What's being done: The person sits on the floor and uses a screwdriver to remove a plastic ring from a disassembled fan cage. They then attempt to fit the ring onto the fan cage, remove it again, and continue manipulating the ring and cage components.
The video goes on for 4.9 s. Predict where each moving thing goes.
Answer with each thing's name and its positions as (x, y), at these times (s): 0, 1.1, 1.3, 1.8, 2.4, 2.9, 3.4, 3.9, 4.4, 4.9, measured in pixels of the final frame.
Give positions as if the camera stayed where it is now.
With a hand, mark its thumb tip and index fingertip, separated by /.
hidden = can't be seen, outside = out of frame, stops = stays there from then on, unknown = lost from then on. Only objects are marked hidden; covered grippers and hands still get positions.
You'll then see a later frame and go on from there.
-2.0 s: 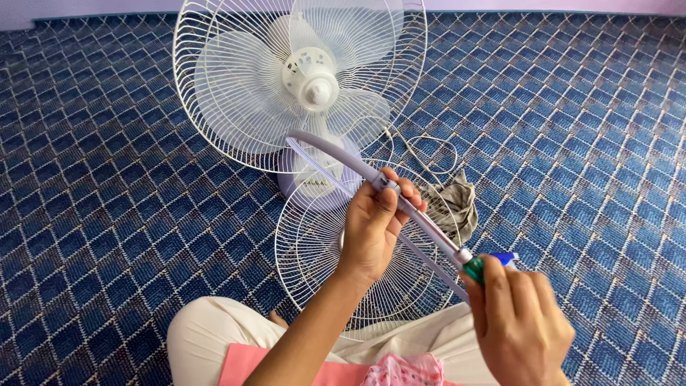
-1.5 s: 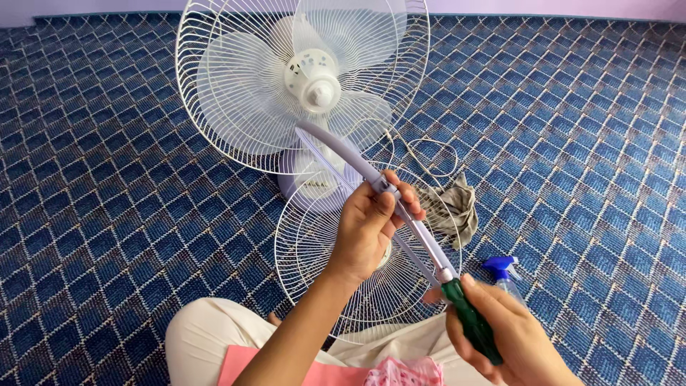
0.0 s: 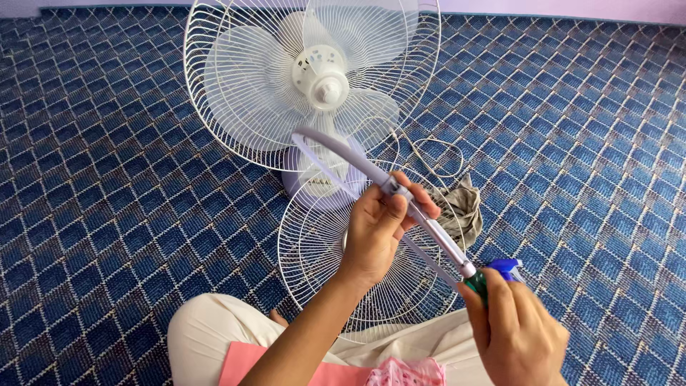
lavender plastic fan ring: (381, 179) (383, 186) (389, 192) (393, 200) (395, 204) (398, 198) (399, 211) (402, 225) (407, 229) (405, 231)
green-handled screwdriver: (469, 272) (461, 294) (462, 295) (466, 294) (454, 300) (462, 314) (473, 323) (603, 333) (556, 288) (552, 291)
left hand: (402, 197)/(410, 186) (386, 191)/(411, 179) (390, 195)/(417, 185) (394, 203)/(415, 203) (390, 201)/(411, 205) (393, 195)/(420, 194) (393, 217)/(424, 207) (387, 239)/(421, 226) (390, 242)/(424, 230) (411, 267)/(440, 256)
right hand: (463, 284)/(486, 268) (477, 300)/(465, 319) (473, 302)/(465, 316) (458, 306)/(486, 296) (459, 302)/(451, 321) (434, 331)/(460, 312) (447, 348)/(458, 334) (589, 332)/(588, 348) (550, 289)/(555, 284) (547, 240)/(542, 240)

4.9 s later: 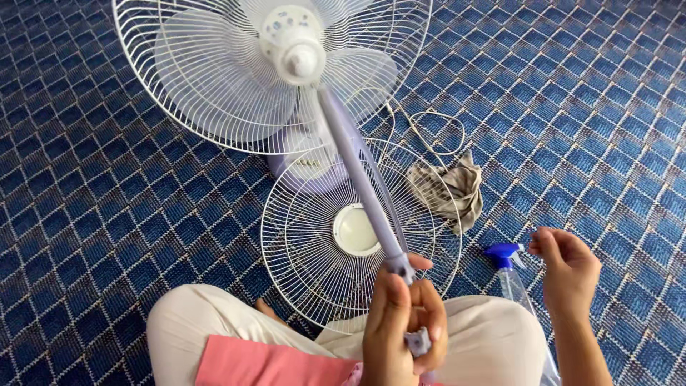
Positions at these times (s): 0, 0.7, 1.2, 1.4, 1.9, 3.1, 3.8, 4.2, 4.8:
lavender plastic fan ring: (384, 234) (412, 228) (403, 226) (384, 222) (362, 224) (353, 244) (367, 261) (367, 267) (371, 240)
green-handled screwdriver: (544, 291) (532, 333) stops
left hand: (389, 276)/(423, 262) (413, 292)/(444, 283) (396, 277)/(433, 273) (373, 263)/(414, 255) (350, 250)/(385, 239) (358, 276)/(361, 258) (336, 265)/(358, 242) (349, 265)/(362, 245) (353, 232)/(361, 222)
right hand: (543, 235)/(537, 235) (443, 363)/(439, 347) (448, 360)/(460, 347) (450, 362)/(457, 344) (408, 359)/(389, 327) (388, 310)/(370, 288) (378, 330)/(358, 305) (375, 320)/(363, 301) (374, 292)/(362, 273)

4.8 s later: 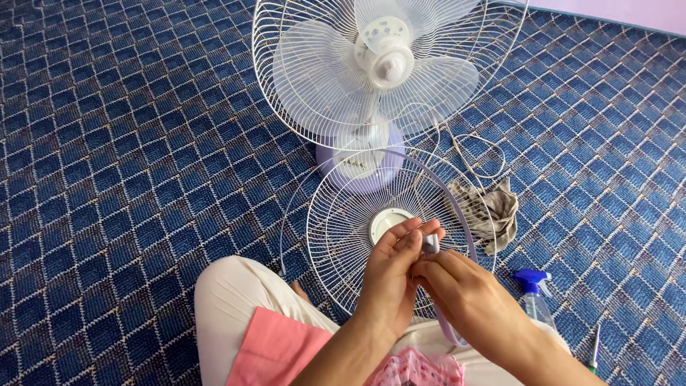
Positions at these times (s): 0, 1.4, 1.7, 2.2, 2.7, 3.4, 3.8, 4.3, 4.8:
lavender plastic fan ring: (430, 244) (437, 225) (442, 228) (449, 232) (456, 233) (464, 242) (465, 249) (482, 257) (481, 263)
left hand: (413, 234)/(420, 227) (431, 197)/(440, 204) (437, 200)/(443, 205) (447, 206)/(454, 213) (453, 208)/(461, 212) (461, 216)/(465, 221) (456, 224)/(459, 230) (481, 234)/(482, 238) (477, 235)/(477, 236)
right hand: (427, 294)/(419, 274) (456, 224)/(458, 215) (457, 225)/(456, 214) (464, 219)/(467, 211) (472, 225)/(483, 214) (481, 236)/(479, 225) (478, 249)/(473, 233) (501, 287)/(489, 262) (489, 286)/(481, 260)

